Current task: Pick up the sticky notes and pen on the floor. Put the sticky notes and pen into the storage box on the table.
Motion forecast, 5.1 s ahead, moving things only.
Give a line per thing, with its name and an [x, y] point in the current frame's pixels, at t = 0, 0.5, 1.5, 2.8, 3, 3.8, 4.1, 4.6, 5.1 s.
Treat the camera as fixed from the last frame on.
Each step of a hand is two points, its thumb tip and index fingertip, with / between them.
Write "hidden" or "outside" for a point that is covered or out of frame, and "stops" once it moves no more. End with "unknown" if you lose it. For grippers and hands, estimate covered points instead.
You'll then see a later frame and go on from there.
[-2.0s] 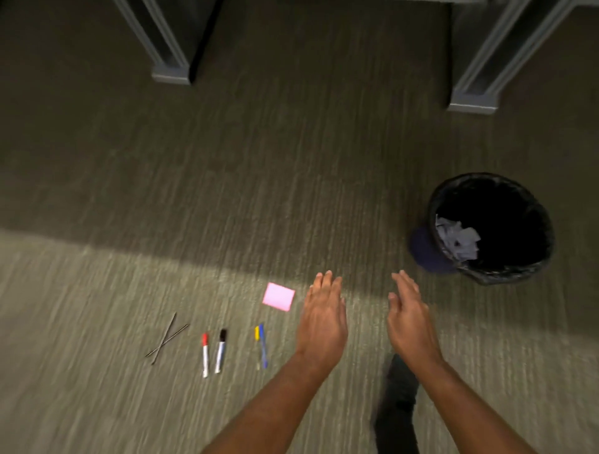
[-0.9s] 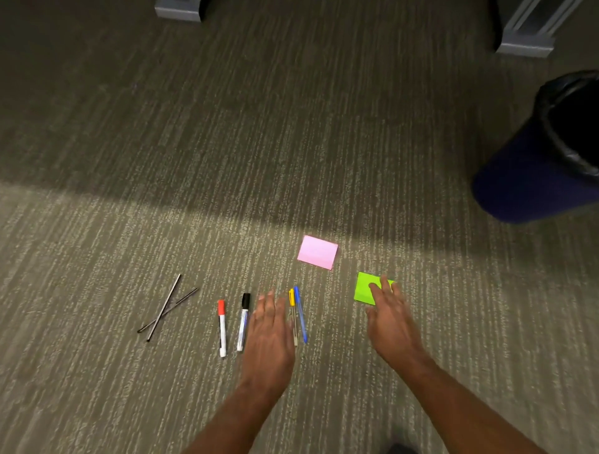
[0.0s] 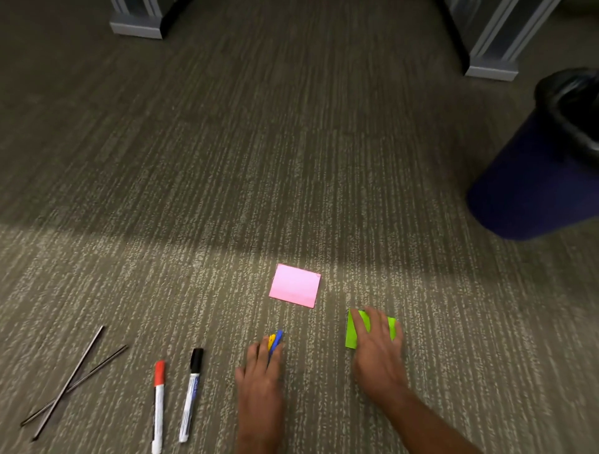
green sticky note pad: [370, 330] [364, 336] [291, 293] [288, 323] [308, 281] hidden hidden hidden hidden
pink sticky note pad: [295, 285] [295, 285] [295, 285] [302, 284] [366, 185] hidden hidden hidden hidden
yellow and blue pens: [268, 354] [257, 368] [224, 336] [225, 330] hidden hidden hidden hidden hidden
left hand: [266, 410]/[279, 359] [272, 377]/[277, 358] [230, 365]/[239, 311] [251, 329]/[259, 295] [211, 265]/[227, 190] unknown
right hand: [370, 359]/[357, 310] [363, 333]/[351, 316] [289, 294]/[287, 261] [294, 309]/[298, 306] [332, 252]/[366, 209] unknown

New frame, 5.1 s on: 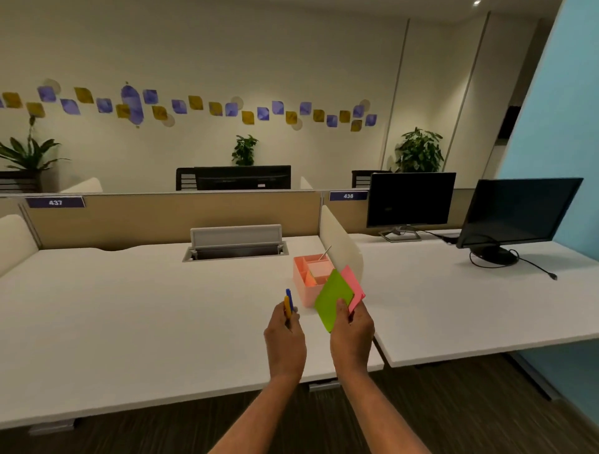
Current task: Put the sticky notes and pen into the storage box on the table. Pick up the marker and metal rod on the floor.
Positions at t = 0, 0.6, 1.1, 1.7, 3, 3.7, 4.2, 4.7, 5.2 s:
green sticky note pad: [333, 299] [326, 279] [317, 265] [309, 272] [307, 285] stops
pink sticky note pad: [352, 287] [340, 270] [324, 255] [314, 261] hidden hidden hidden hidden hidden
yellow and blue pens: [289, 307] [306, 281] [288, 268] [282, 269] [293, 250] [301, 260] [298, 266] stops
left hand: [294, 313]/[297, 305] [310, 282]/[314, 282] [289, 267]/[293, 267] [283, 267]/[283, 267] [293, 244]/[295, 243] [274, 260]/[273, 257] [268, 257]/[261, 246] [245, 272]/[232, 250] [128, 426]/[102, 386]
right hand: [342, 300]/[339, 295] [331, 279]/[329, 272] [319, 263]/[319, 264] [309, 267]/[312, 273] [292, 253]/[293, 251] [297, 256]/[299, 260] [285, 251]/[291, 245] [261, 263]/[273, 246] [174, 396]/[197, 353]

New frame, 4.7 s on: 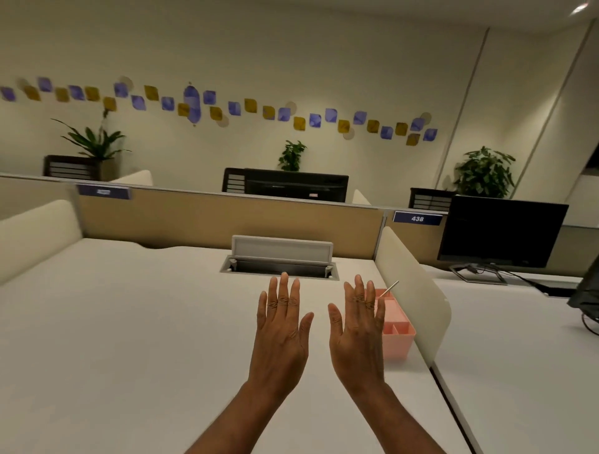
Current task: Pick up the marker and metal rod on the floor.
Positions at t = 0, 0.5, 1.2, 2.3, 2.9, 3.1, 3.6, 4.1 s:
left hand: [308, 316]/[293, 282] outside unknown
right hand: [332, 307]/[348, 283] outside unknown

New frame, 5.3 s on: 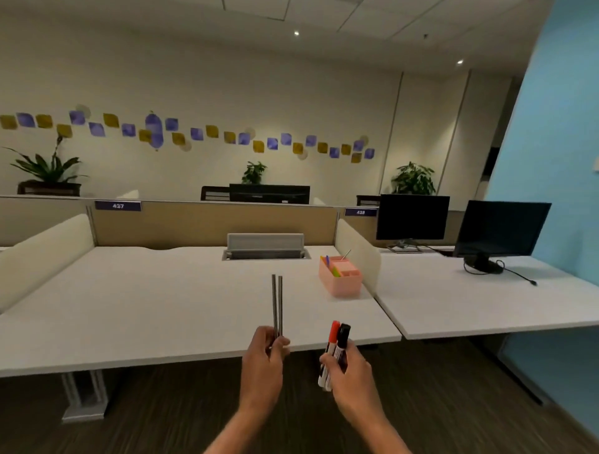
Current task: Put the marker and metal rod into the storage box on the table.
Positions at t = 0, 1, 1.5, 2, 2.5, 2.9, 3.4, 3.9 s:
red and black capped markers: [333, 356] [378, 245] [364, 249] [357, 257] [354, 262] [356, 261] stops
pair of thin metal rods: [278, 316] [343, 240] [327, 237] [322, 241] [323, 244] [325, 242] [332, 239] [341, 243]
left hand: [283, 339]/[285, 338] [341, 255]/[341, 255] [325, 252]/[326, 252] [322, 255]/[321, 256] [322, 259]/[322, 258] [325, 255]/[325, 257] [330, 253]/[331, 248] [314, 256]/[310, 252]
right hand: [322, 353]/[324, 348] [372, 246]/[373, 243] [358, 251]/[361, 249] [352, 261]/[355, 258] [351, 265]/[354, 259] [345, 246]/[349, 243] [330, 245]/[328, 246] [338, 247]/[339, 248]

